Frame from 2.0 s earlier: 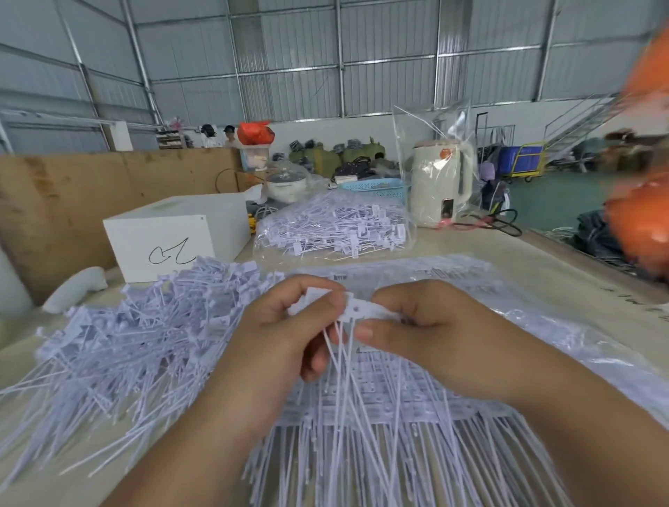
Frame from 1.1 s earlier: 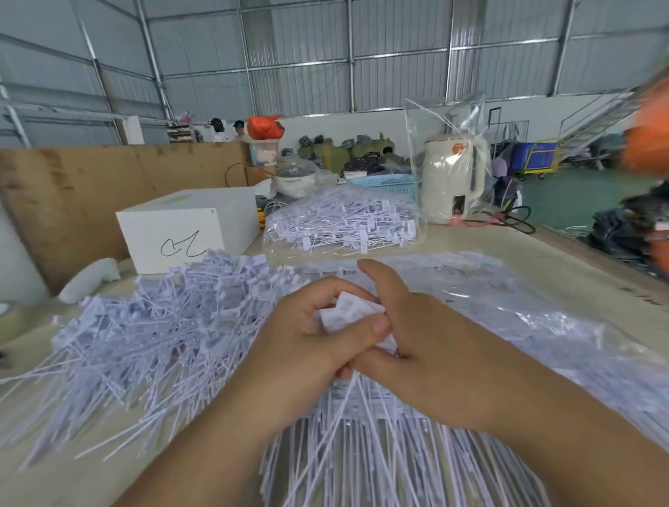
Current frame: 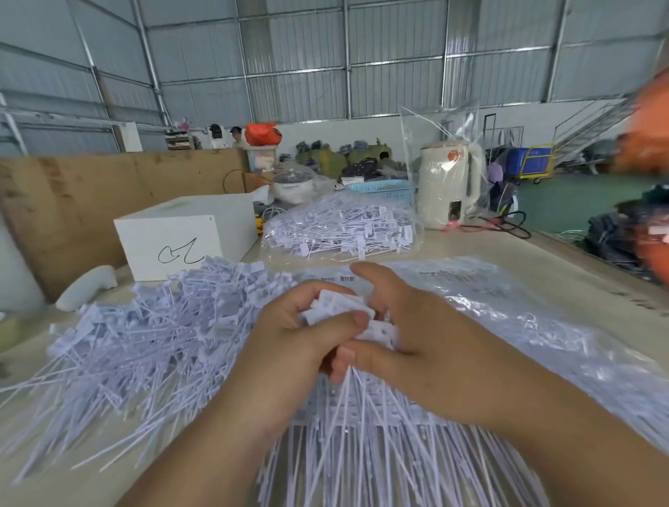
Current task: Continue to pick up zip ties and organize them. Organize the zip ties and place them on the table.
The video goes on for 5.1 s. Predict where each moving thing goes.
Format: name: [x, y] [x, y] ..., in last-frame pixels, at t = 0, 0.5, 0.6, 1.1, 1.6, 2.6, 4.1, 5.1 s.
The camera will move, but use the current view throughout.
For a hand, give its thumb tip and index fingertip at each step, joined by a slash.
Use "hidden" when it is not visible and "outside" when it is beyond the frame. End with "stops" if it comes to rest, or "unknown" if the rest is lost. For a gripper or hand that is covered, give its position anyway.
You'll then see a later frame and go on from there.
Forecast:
bunch of white zip ties: [353, 329] [353, 320] [345, 314] [361, 334] [355, 332] [334, 320] [340, 332] [335, 332]
left hand: [375, 322]/[366, 305] [352, 294]/[350, 279] [337, 292]/[335, 274] [373, 318]/[375, 306] [367, 298]/[367, 296] [336, 290]/[329, 281] [367, 307]/[338, 280] [344, 297]/[327, 273]
right hand: [336, 347]/[336, 271] [364, 300]/[412, 332] [393, 251]/[420, 295] [347, 351]/[356, 248] [326, 381]/[364, 234] [390, 252]/[418, 298] [350, 330]/[340, 287] [368, 339]/[396, 373]

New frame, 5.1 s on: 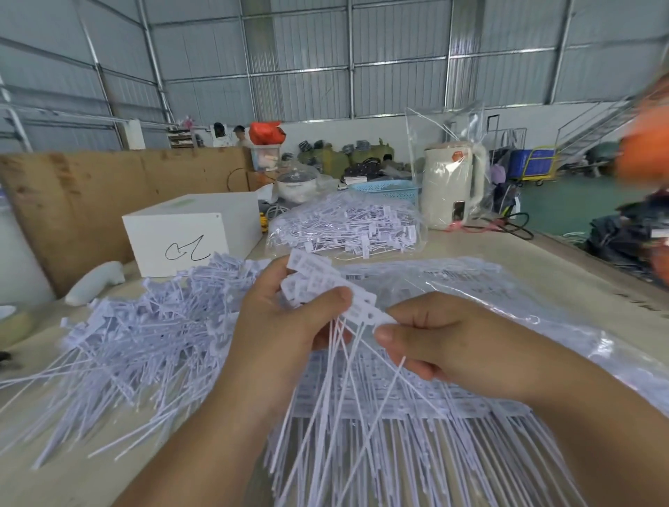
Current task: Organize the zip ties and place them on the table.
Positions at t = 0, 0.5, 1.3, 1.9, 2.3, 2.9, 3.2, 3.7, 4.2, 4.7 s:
bunch of white zip ties: [345, 326] [341, 311] [347, 329] [348, 313] [375, 306] [319, 296] [290, 295] [296, 303] [295, 290] hidden
left hand: [354, 293]/[338, 269] [342, 279]/[320, 259] [363, 301]/[350, 282] [392, 331]/[367, 282] [406, 353]/[386, 304] [327, 311]/[350, 296] [291, 300]/[280, 285] [304, 311]/[270, 291] [324, 321]/[309, 283] [335, 303]/[319, 263]
right hand: [377, 333]/[404, 367] [367, 282]/[402, 324] [363, 291]/[354, 312] [360, 290]/[349, 311] [387, 277]/[369, 287] [378, 280]/[361, 297] [365, 338]/[373, 360] [357, 369]/[359, 351] [358, 360]/[353, 329] [342, 409]/[356, 405]

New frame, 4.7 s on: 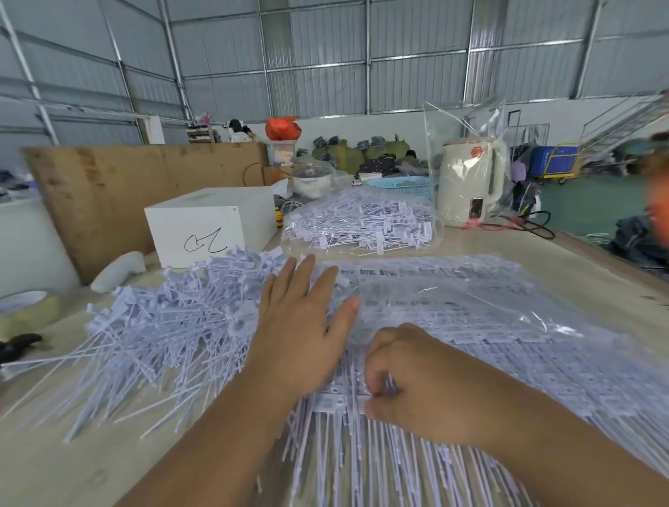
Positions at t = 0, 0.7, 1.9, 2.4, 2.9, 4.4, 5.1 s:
strip of white zip ties: hidden hidden [373, 318] [381, 329] [383, 350] [387, 383] [384, 376]
left hand: [351, 296]/[335, 256] [372, 330]/[372, 308] [368, 278]/[396, 306] [382, 336]/[391, 336] [385, 317]/[389, 325] [382, 377]/[385, 376] [367, 367]/[386, 372]
right hand: [355, 400]/[369, 397] [349, 425]/[366, 398] [373, 329]/[385, 331] [378, 339]/[376, 342] [383, 365]/[396, 373] [396, 431]/[391, 408] [391, 391]/[386, 396]

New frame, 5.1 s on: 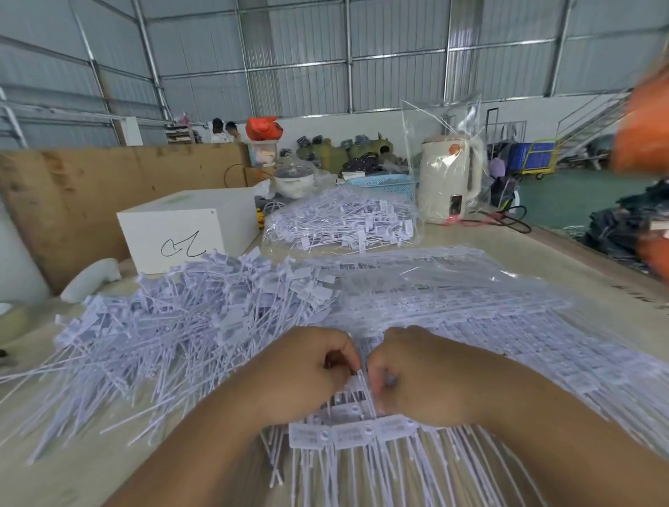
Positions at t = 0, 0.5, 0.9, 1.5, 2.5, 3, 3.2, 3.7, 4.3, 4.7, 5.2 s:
strip of white zip ties: [364, 376] [372, 342] [374, 299] [376, 283] [391, 296] [394, 265] [404, 270] [363, 279] [372, 302] [369, 294] [384, 268]
left hand: [347, 368]/[365, 372] [341, 342]/[350, 333] [316, 283]/[339, 292] [344, 280]/[345, 300] [346, 301]/[346, 289] [275, 266]/[275, 264] [298, 278]/[303, 284] [311, 263]/[321, 271] [348, 287]/[346, 302] [330, 263]/[337, 310] [290, 270]/[295, 296]
right hand: [371, 391]/[366, 396] [385, 337]/[371, 318] [378, 295]/[382, 294] [378, 289]/[386, 298] [356, 305]/[425, 317] [400, 256]/[444, 274] [400, 271]/[427, 268] [406, 304]/[396, 296] [361, 304]/[394, 326] [366, 281]/[408, 312] [388, 251]/[416, 293]

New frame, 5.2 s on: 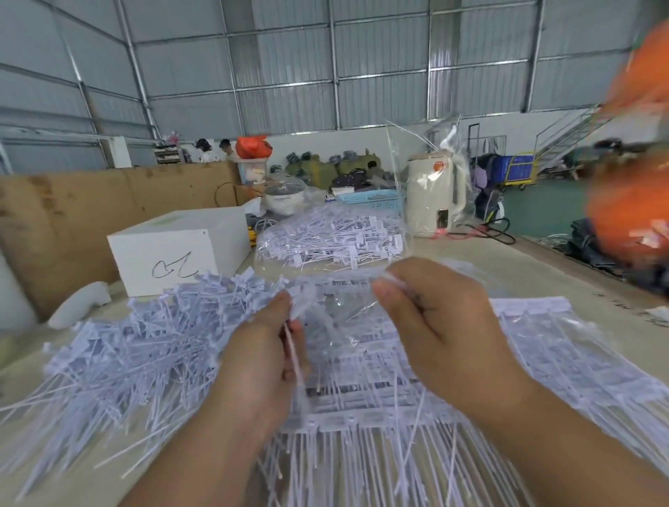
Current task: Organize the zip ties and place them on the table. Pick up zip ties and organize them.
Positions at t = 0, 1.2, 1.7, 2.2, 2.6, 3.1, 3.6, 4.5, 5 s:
strip of white zip ties: [376, 287] [360, 320] [351, 344] [353, 351] [354, 342] [350, 331] [354, 327] [360, 332] [343, 327]
left hand: [286, 291]/[291, 317] [357, 295]/[372, 335] [355, 319]/[344, 349] [372, 312]/[360, 364] [344, 304]/[367, 345] [336, 299]/[349, 320] [341, 304]/[345, 318] [354, 319]/[352, 324] [340, 304]/[349, 311]
right hand: [380, 272]/[408, 312] [344, 329]/[333, 259] [353, 317]/[398, 356] [356, 325]/[355, 360] [344, 328]/[349, 349] [356, 307]/[351, 307] [351, 321]/[362, 335] [344, 340]/[342, 326] [370, 284]/[388, 314]

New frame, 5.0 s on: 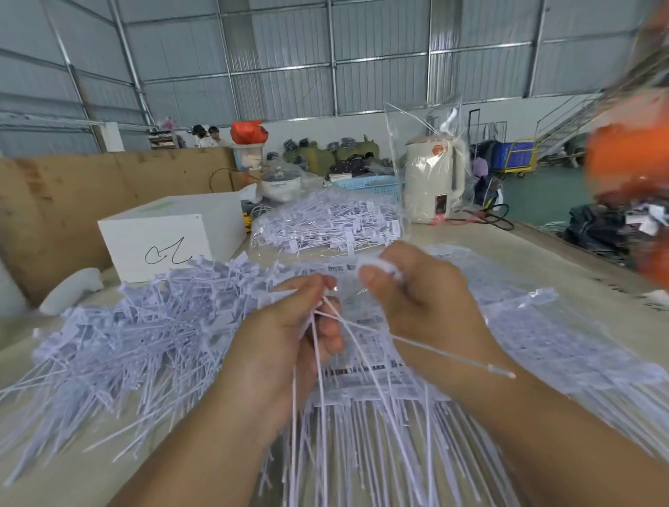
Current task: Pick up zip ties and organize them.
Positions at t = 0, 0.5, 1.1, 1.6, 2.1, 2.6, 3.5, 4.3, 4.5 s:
strip of white zip ties: [334, 308] [349, 326] [345, 326] [340, 323] [340, 335] [325, 317] [340, 328] stops
left hand: [331, 285]/[341, 292] [366, 303]/[365, 315] [355, 304]/[355, 299] [354, 294]/[346, 294] [353, 315]/[340, 309] [323, 286]/[317, 284] [347, 312]/[336, 305] [363, 305]/[348, 302] [375, 324]/[351, 306]
right hand: [363, 265]/[380, 295] [327, 336]/[325, 270] [348, 322]/[367, 344] [322, 326]/[339, 306] [342, 338]/[376, 356] [381, 247]/[416, 283] [347, 327]/[380, 353] [330, 335]/[322, 270] [332, 337]/[323, 293]

